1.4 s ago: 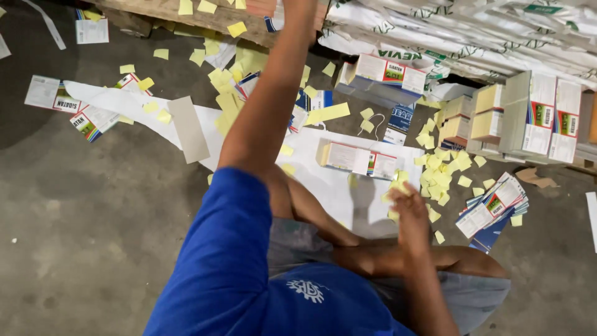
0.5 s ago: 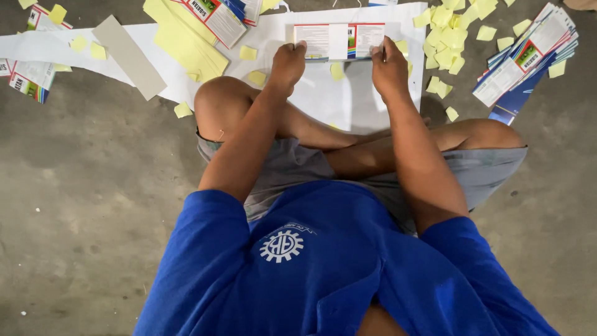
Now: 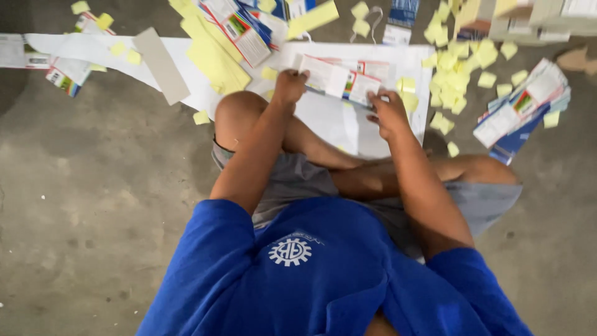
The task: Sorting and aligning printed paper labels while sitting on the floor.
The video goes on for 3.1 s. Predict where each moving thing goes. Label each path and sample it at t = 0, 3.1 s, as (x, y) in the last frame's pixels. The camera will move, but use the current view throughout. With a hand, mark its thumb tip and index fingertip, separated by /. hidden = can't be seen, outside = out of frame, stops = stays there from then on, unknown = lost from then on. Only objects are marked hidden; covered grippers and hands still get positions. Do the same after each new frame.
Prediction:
left hand: (307, 73)/(305, 79) (348, 51)/(345, 21)
right hand: (370, 94)/(376, 94) (392, 115)/(407, 99)

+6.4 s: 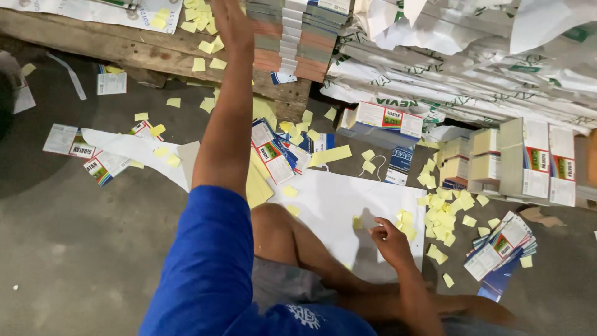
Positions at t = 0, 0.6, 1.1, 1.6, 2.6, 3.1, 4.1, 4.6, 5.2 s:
right hand: (371, 232)/(376, 220) (358, 247)/(367, 249) (357, 281)/(353, 269) (338, 277)/(338, 265) (340, 221)/(342, 216) (336, 220)/(337, 210) (318, 220)/(320, 208) (325, 223)/(327, 212) (324, 223)/(326, 211)

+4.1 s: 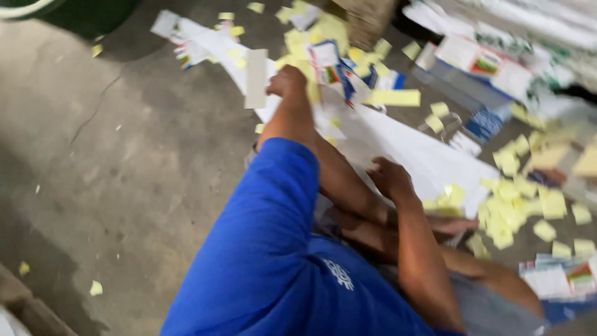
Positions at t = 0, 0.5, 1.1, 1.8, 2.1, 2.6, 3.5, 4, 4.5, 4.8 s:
long yellow adhesive paper strip: hidden (289, 48) (287, 52) (357, 60) (401, 146) (431, 159) (413, 155) (407, 163) (405, 159) (404, 157)
left hand: (293, 73)/(290, 74) (290, 62)/(290, 65) (285, 67)/(287, 69) (348, 64)/(345, 60) (407, 142)/(400, 136) (406, 185)/(401, 193) (403, 171)/(398, 171) (406, 178)/(394, 180) (398, 177)/(395, 177) (400, 173)/(396, 173)
right hand: (370, 171)/(376, 161) (376, 177)/(382, 168) (376, 176)/(382, 167) (383, 167)/(388, 161) (394, 169)/(391, 169) (417, 174)/(417, 177) (410, 176)/(428, 168) (402, 178)/(414, 165) (399, 175)/(415, 164) (401, 173)/(415, 166)

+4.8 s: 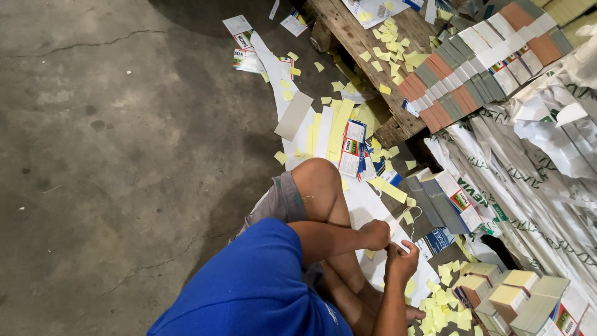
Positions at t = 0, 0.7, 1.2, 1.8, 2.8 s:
left hand: (389, 243)/(384, 243) (392, 244)/(383, 243) (391, 240)/(385, 236) (397, 242)/(388, 238) (381, 232)/(376, 235)
right hand: (391, 244)/(404, 242) (391, 245)/(405, 238) (393, 242)/(402, 237) (396, 243)/(395, 239) (403, 254)/(402, 251)

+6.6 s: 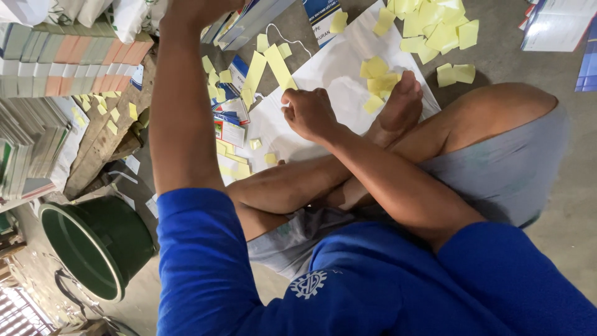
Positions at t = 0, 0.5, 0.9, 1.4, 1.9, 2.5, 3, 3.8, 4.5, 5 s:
long yellow adhesive paper strip: (281, 69) (281, 69) (281, 69) (281, 69) (281, 69) (243, 68) (263, 85) stops
thick stack of printed labels: hidden (270, 90) (261, 100) (203, 97) (215, 91) (221, 78) (249, 70) (270, 51) (278, 49) (278, 49)
thin stack of printed labels: hidden hidden (279, 66) outside outside hidden hidden hidden hidden hidden
right hand: (284, 108)/(285, 104) (273, 73)/(287, 52) (273, 78)/(275, 69) outside outside (277, 94)/(266, 72) (254, 42)/(258, 41) (302, 33)/(289, 16) (304, 27)/(294, 8) (309, 26)/(295, 11)

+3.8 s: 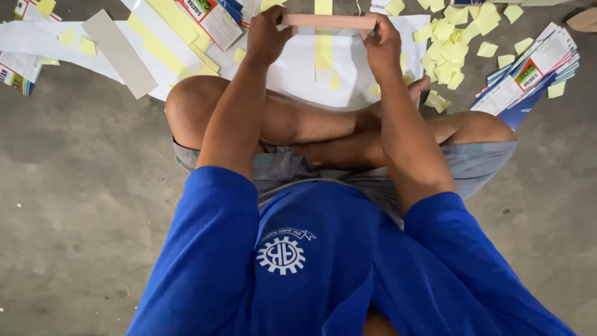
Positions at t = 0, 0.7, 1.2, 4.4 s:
thick stack of printed labels: (328, 22) (332, 27) (334, 28) (321, 35)
left hand: (296, 31)/(286, 12) (290, 32)/(285, 11) (289, 33)/(289, 17) (309, 53)/(311, 51)
right hand: (363, 35)/(367, 14) (371, 34)/(378, 13) (376, 37)/(378, 17) (328, 23)/(330, 23)

